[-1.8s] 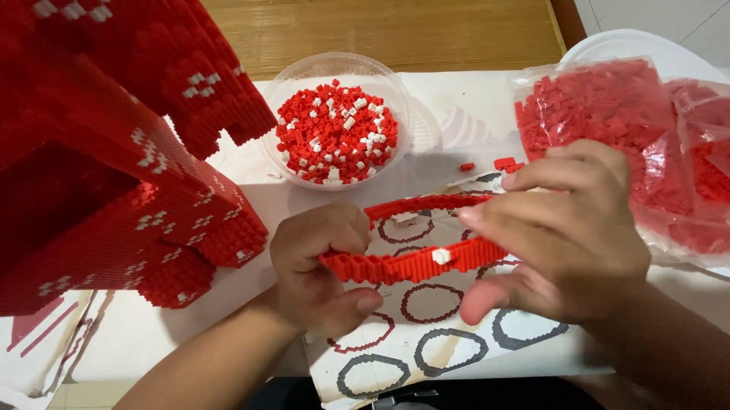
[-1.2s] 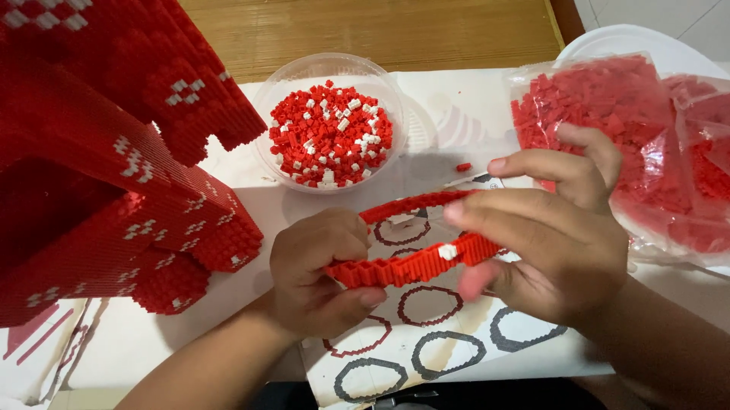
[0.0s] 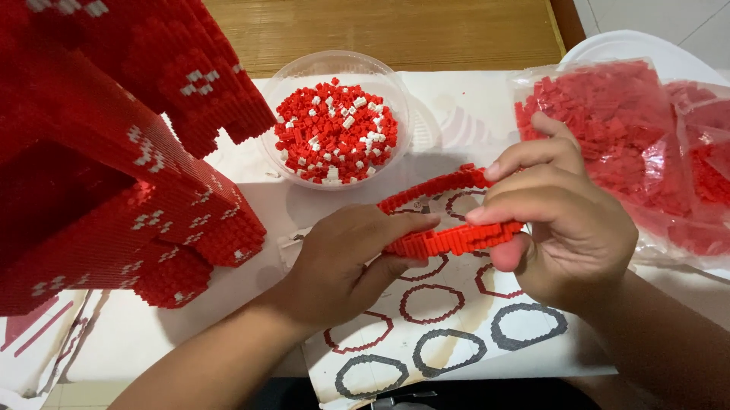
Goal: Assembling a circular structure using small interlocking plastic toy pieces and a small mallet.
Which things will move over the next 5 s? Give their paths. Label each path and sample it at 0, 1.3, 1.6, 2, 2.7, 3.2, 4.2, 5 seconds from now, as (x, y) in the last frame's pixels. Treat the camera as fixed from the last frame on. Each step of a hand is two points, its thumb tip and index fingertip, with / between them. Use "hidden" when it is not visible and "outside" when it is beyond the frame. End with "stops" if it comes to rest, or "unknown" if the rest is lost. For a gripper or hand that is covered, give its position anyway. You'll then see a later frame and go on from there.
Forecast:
red interlocking brick ring: (447, 213) (450, 238) (454, 242) (448, 234) (464, 183) (441, 123) (445, 154) (433, 135)
left hand: (416, 256)/(431, 222) (414, 268)/(438, 244) (422, 283)/(437, 253) (413, 277)/(438, 257) (359, 189)/(417, 209) (402, 217)/(412, 198) (386, 202)/(384, 162) (394, 210)/(374, 175)
right hand: (492, 269)/(476, 225) (486, 292)/(474, 234) (484, 292)/(475, 239) (485, 288)/(492, 249) (530, 121)/(528, 158) (526, 127)/(506, 128) (558, 113)/(511, 124) (526, 130)/(503, 141)

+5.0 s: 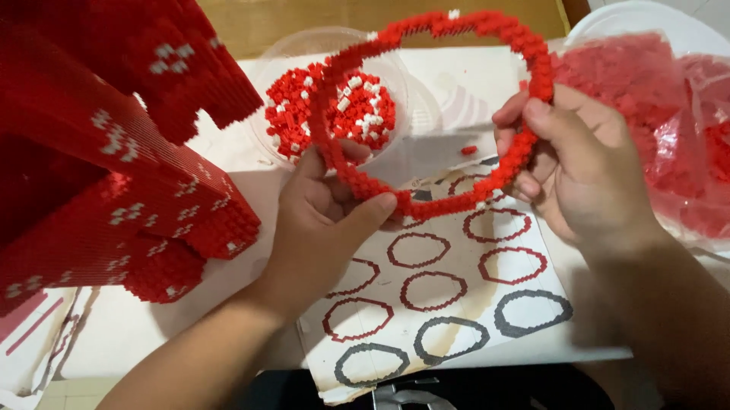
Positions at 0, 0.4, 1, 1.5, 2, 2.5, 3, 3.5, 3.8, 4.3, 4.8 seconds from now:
red interlocking brick ring: (430, 116) (423, 116) (424, 113) (420, 115) (415, 118) (425, 117) (382, 83) (349, 43) (347, 35) (342, 35) (380, 74)
left hand: (389, 198)/(367, 161) (390, 202)/(361, 166) (389, 199)/(359, 167) (393, 203)/(355, 168) (392, 202)/(360, 168) (382, 201)/(364, 160) (332, 157)/(327, 120) (285, 131)/(290, 90) (279, 125)/(288, 91) (278, 123)/(282, 85) (326, 152)/(326, 118)
right hand: (530, 108)/(506, 121) (520, 115)/(497, 125) (525, 112)/(498, 118) (521, 119)/(491, 125) (519, 122)/(487, 127) (537, 109)/(498, 119) (524, 119)/(501, 103) (394, 149)/(400, 156) (370, 129)/(396, 135) (363, 112)/(366, 111) (481, 240)/(480, 245)

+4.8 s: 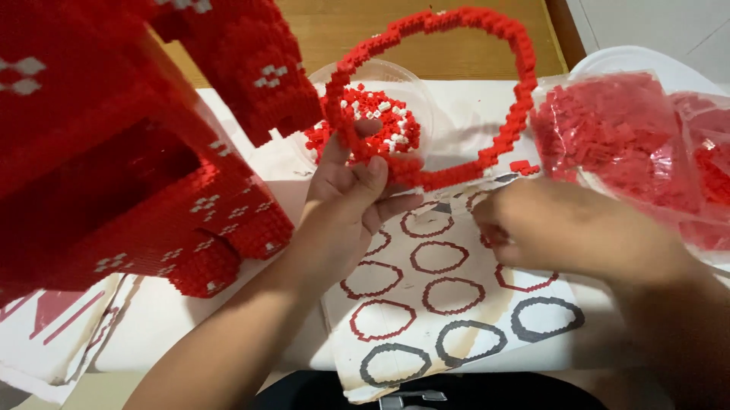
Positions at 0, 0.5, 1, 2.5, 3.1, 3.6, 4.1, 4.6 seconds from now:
red interlocking brick ring: (429, 99) (455, 121) (459, 116) (432, 114) (432, 116) (430, 117) (427, 116) (423, 123)
left hand: (380, 161)/(377, 134) (418, 187)/(405, 154) (425, 195)/(409, 164) (446, 227)/(416, 203) (450, 229)/(416, 210) (448, 231)/(415, 211) (450, 230)/(420, 213) (449, 231)/(425, 216)
right hand: (507, 248)/(506, 252) (513, 259)/(520, 261) (501, 266)/(482, 266) (471, 206)/(482, 216) (476, 216)/(486, 224) (475, 214)/(485, 227) (471, 207)/(486, 225) (469, 207)/(478, 228)

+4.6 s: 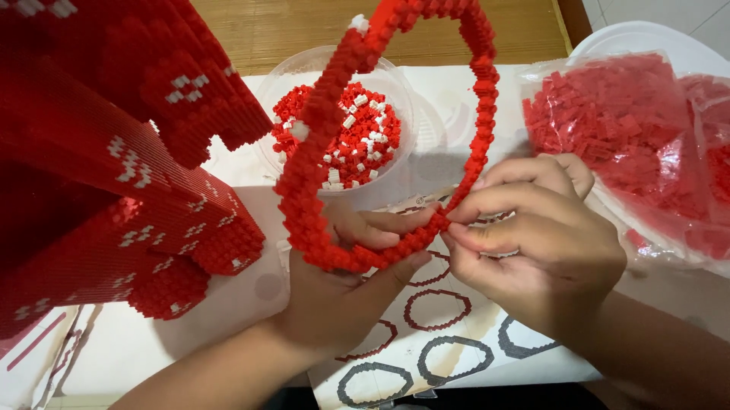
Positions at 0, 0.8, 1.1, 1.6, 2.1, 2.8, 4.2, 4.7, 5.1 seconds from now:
red interlocking brick ring: (388, 131) (389, 127) (389, 129) (414, 113) (447, 134) (451, 137) (415, 213) (417, 213) (432, 139)
left hand: (419, 257)/(388, 245) (421, 260)/(383, 243) (422, 258)/(392, 245) (409, 237)/(387, 215) (408, 237)/(409, 206) (417, 239)/(414, 203) (422, 297)/(403, 230) (426, 295)/(404, 240) (413, 251)/(402, 213)
right hand: (444, 225)/(453, 251) (450, 226)/(453, 255) (445, 218)/(466, 258) (434, 227)/(441, 185) (434, 226)/(420, 208) (433, 225)/(425, 216) (439, 292)/(468, 256) (445, 293)/(468, 267) (448, 249)/(447, 213)

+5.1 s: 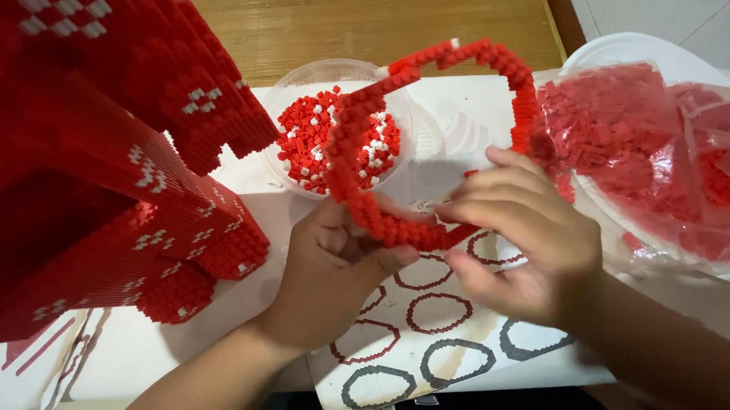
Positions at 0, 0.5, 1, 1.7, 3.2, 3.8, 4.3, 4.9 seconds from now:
red interlocking brick ring: (431, 145) (459, 140) (479, 156) (353, 307) (328, 319) stops
small white mallet: hidden hidden hidden hidden hidden (395, 323) (373, 350) (447, 314)
left hand: (415, 251)/(403, 215) (407, 236)/(402, 204) (414, 245)/(424, 231) (306, 351)/(318, 316) (301, 377)/(299, 343) stops
right hand: (447, 248)/(446, 214) (437, 231)/(426, 216) (451, 237)/(438, 231) (558, 220)/(562, 210) unknown

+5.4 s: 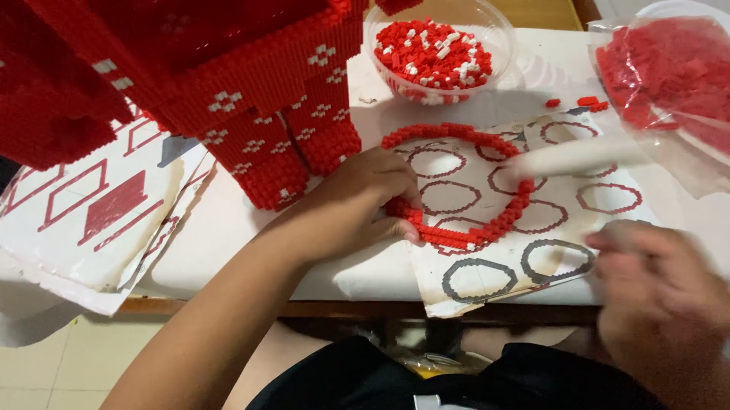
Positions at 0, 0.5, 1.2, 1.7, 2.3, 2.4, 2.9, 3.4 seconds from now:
red interlocking brick ring: (454, 187) (452, 185) (454, 185) (454, 185) (453, 186) (453, 188) (460, 186) (496, 181)
small white mallet: (593, 177) (513, 216) (479, 227) (492, 228) (477, 234) (512, 222) (632, 136) (642, 147)
left hand: (419, 242)/(409, 216) (423, 253)/(416, 217) (421, 252)/(410, 214) (420, 252)/(410, 214) (421, 255)/(414, 215) (421, 255)/(414, 215) (425, 261)/(425, 212) (430, 268)/(430, 191)
right hand: (585, 257)/(568, 252) (573, 255)/(565, 234) (547, 264)/(530, 237) (558, 271)/(545, 251) (566, 271)/(557, 246) (567, 265)/(558, 241) (682, 182)/(663, 174) (664, 174)/(667, 166)

